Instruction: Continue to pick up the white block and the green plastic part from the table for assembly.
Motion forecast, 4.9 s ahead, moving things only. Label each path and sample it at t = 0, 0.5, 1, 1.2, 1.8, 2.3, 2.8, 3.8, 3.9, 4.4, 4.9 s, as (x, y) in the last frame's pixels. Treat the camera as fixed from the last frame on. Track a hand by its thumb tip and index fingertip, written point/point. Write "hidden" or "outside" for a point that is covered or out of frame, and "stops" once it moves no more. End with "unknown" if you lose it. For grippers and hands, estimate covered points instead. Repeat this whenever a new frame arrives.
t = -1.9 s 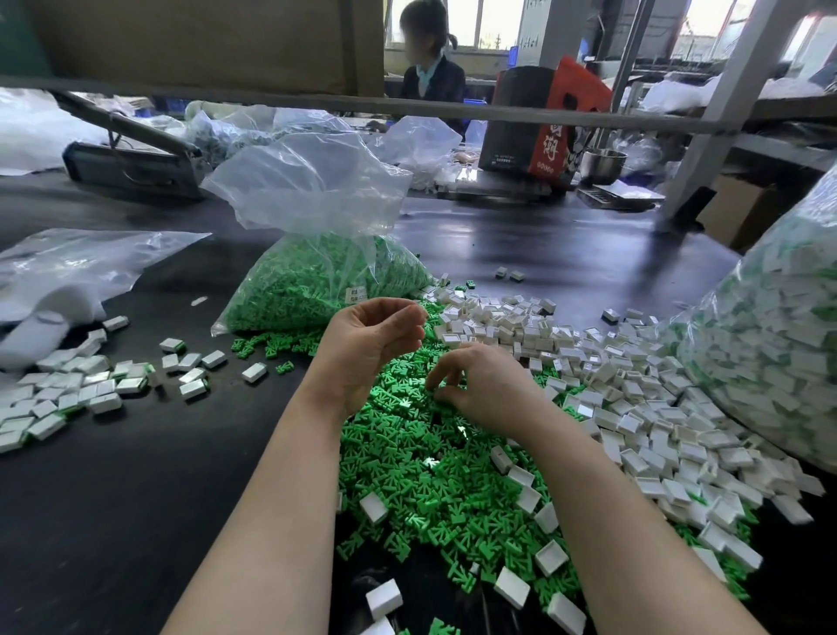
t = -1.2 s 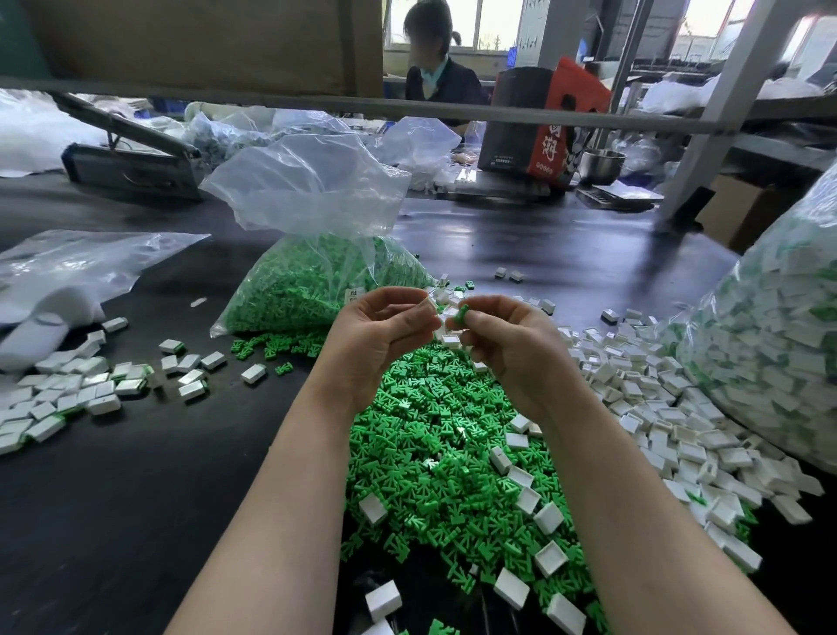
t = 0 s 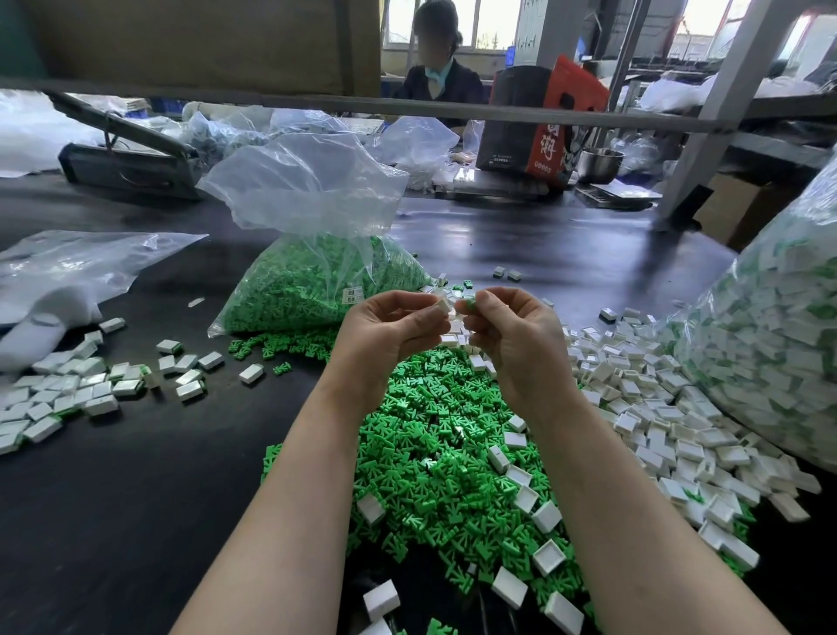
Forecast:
white plastic block: (445, 304) (441, 303) (439, 310) (440, 312) (444, 329) (450, 338) (451, 342) (454, 343) (455, 342) (452, 325) (456, 341)
green plastic clip: (471, 304) (453, 300) (446, 308) (445, 316) hidden hidden hidden hidden hidden hidden hidden
left hand: (443, 315)/(440, 303) (437, 312)/(436, 301) (438, 315)/(439, 302) (439, 318)/(439, 305) (439, 324)/(438, 351) (447, 334)/(436, 362) (450, 343)/(433, 366) (456, 343)/(450, 363) (457, 343)/(455, 363) (448, 325)/(455, 348) (455, 342)/(455, 361)
right hand: (477, 295)/(475, 297) (456, 309)/(455, 297) (448, 315)/(446, 303) (449, 322)/(448, 318) (452, 332)/(454, 351) (452, 344)/(456, 352) (450, 355)/(453, 366) (454, 356)/(452, 368) (453, 355)/(453, 365) (457, 331)/(459, 342) (454, 353)/(449, 361)

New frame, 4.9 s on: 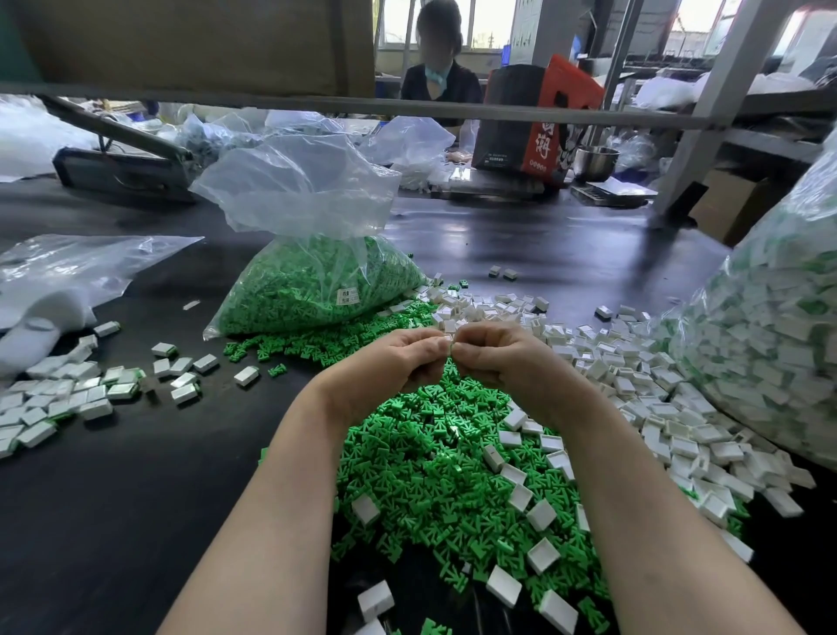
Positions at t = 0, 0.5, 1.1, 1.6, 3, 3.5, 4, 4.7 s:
white plastic block: (450, 340) (449, 343) (444, 332) (445, 322) (446, 342) (442, 340) (447, 336) (445, 318)
left hand: (449, 342)/(449, 361) (450, 346)/(448, 365) (442, 336)/(438, 359) (435, 320)/(440, 349) (450, 349)/(457, 370) (444, 351)/(452, 364) (453, 339)/(453, 330) (446, 330)/(449, 334)
right hand: (448, 353)/(443, 361) (447, 357)/(442, 365) (448, 319)/(453, 357) (458, 306)/(462, 341) (445, 349)/(445, 376) (442, 341)/(451, 375) (465, 304)/(431, 374) (446, 314)/(433, 354)

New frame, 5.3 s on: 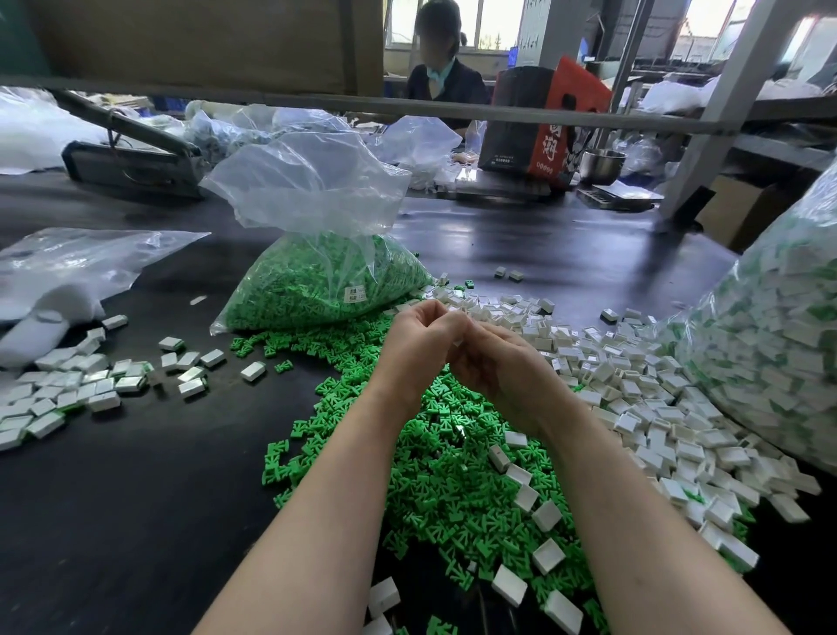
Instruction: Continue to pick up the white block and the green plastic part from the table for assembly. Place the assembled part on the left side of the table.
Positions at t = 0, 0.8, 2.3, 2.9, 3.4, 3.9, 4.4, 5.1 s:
white plastic block: (455, 312) (456, 330) (205, 377) stops
white plastic block: hidden hidden (491, 366) (464, 328) (444, 322) (445, 314) (452, 313) (454, 314)
green plastic clip: hidden hidden hidden hidden hidden (464, 326) (468, 312) (476, 315)
left hand: (460, 325)/(454, 332) (454, 323)/(458, 324) (342, 322)/(334, 322) (471, 339)/(474, 318) (462, 335)/(444, 323) (450, 320)/(443, 312) (459, 322)/(458, 312) (460, 326)/(454, 320)
right hand: (456, 323)/(441, 346) (467, 307)/(439, 351) (482, 364)/(496, 366) (465, 335)/(462, 337) (437, 393)/(436, 383) (469, 335)/(464, 322) (470, 321)/(470, 313) (479, 313)/(478, 307)

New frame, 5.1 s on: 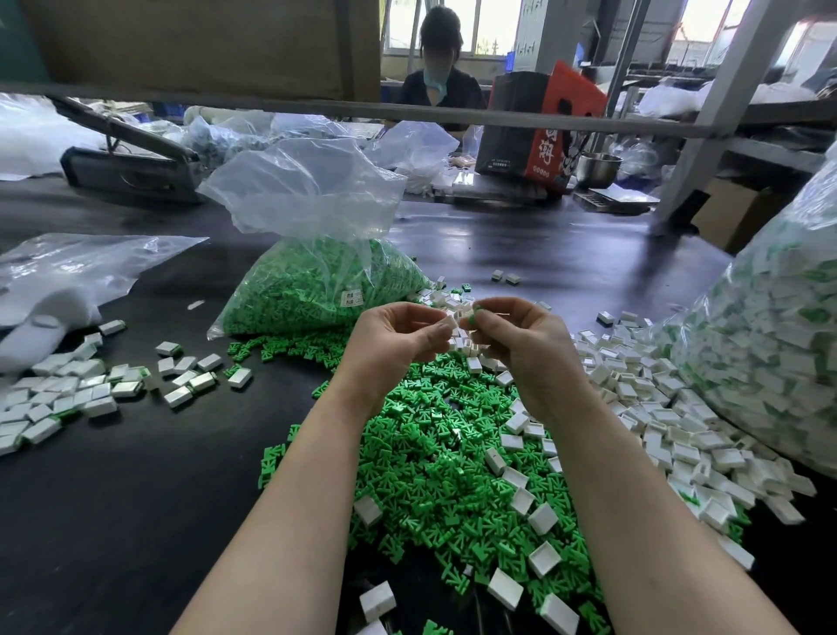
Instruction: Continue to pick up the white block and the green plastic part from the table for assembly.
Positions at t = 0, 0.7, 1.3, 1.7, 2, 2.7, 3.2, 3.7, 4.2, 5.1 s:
white plastic block: (450, 318) (449, 317) (450, 335) (457, 343) (459, 345) (456, 356) (456, 358) (453, 341) (462, 323) (461, 330)
green plastic clip: (472, 318) (457, 315) (455, 337) (456, 341) (457, 345) (459, 353) (460, 353) (460, 333) (465, 319) (462, 328)
left hand: (456, 330)/(450, 324) (457, 325)/(450, 320) (443, 337)/(444, 365) (450, 341)/(446, 367) (455, 346)/(453, 366) (456, 362)/(448, 381) (455, 360)/(459, 385) (456, 336)/(468, 339) (452, 328)/(458, 322) (453, 330)/(458, 359)
right hand: (475, 317)/(474, 310) (463, 314)/(464, 318) (457, 333)/(458, 346) (459, 346)/(464, 358) (460, 351)/(460, 362) (456, 366)/(459, 377) (459, 362)/(455, 373) (463, 334)/(466, 360) (471, 320)/(471, 347) (464, 332)/(467, 354)

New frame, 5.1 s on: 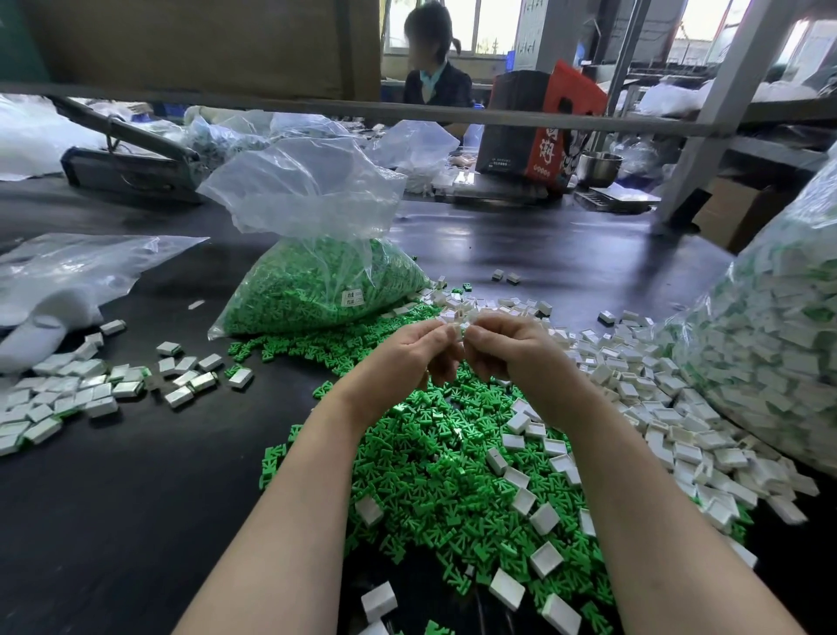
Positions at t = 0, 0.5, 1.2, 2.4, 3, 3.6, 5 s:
white plastic block: (462, 330) (457, 345) (457, 365) (458, 340) (464, 333) (463, 327) (458, 336)
green plastic clip: (463, 327) (461, 339) (457, 355) (462, 334) (468, 331) (466, 323) hidden
left hand: (454, 330)/(459, 358) (456, 346)/(462, 367) (461, 366)/(474, 376) (457, 345)/(460, 340) (460, 336)/(466, 333) (462, 330)/(467, 335) (463, 323)/(470, 329)
right hand: (465, 331)/(468, 353) (455, 353)/(458, 368) (454, 374)/(448, 386) (477, 306)/(458, 370) (470, 307)/(451, 349) (468, 303)/(452, 348) (463, 307)/(430, 343)

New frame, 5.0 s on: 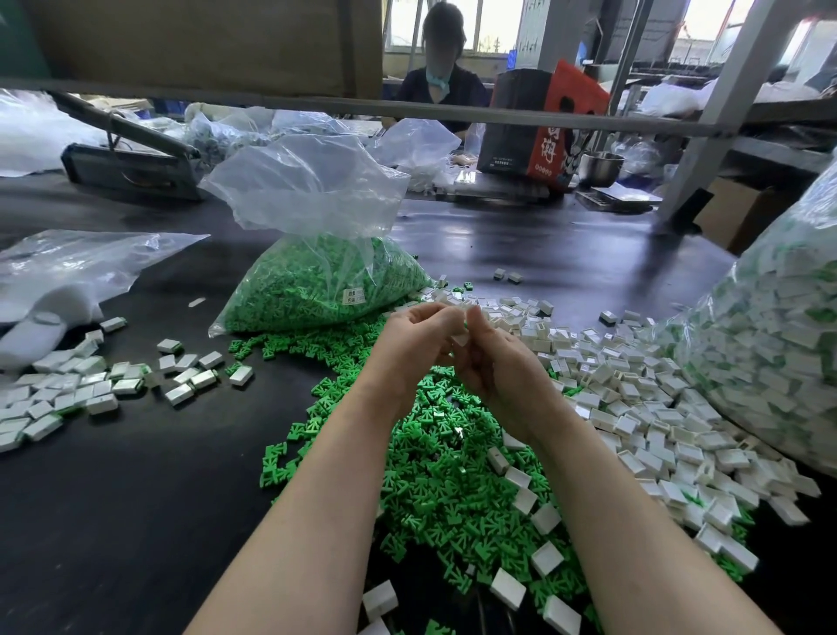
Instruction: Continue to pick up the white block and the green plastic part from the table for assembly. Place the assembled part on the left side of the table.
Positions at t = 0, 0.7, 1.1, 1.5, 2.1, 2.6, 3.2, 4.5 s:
white plastic block: (460, 335) (332, 353) (269, 361) (213, 369) stops
white plastic block: hidden hidden hidden (507, 371) (450, 329) (440, 316) (437, 310) (450, 331)
green plastic clip: hidden hidden hidden hidden hidden (452, 390) (467, 322) (459, 331)
left hand: (465, 322)/(472, 328) (253, 367)/(237, 368) (248, 352)/(220, 342) (412, 329)/(409, 329) (447, 328)/(447, 323) (438, 321)/(441, 316) (437, 314)/(439, 312) (449, 331)/(450, 332)
right hand: (465, 306)/(432, 342) (516, 308)/(504, 344) (512, 364)/(498, 362) (502, 370)/(504, 366) (456, 365)/(449, 344) (450, 391)/(442, 384) (464, 334)/(460, 315) (459, 332)/(463, 346)

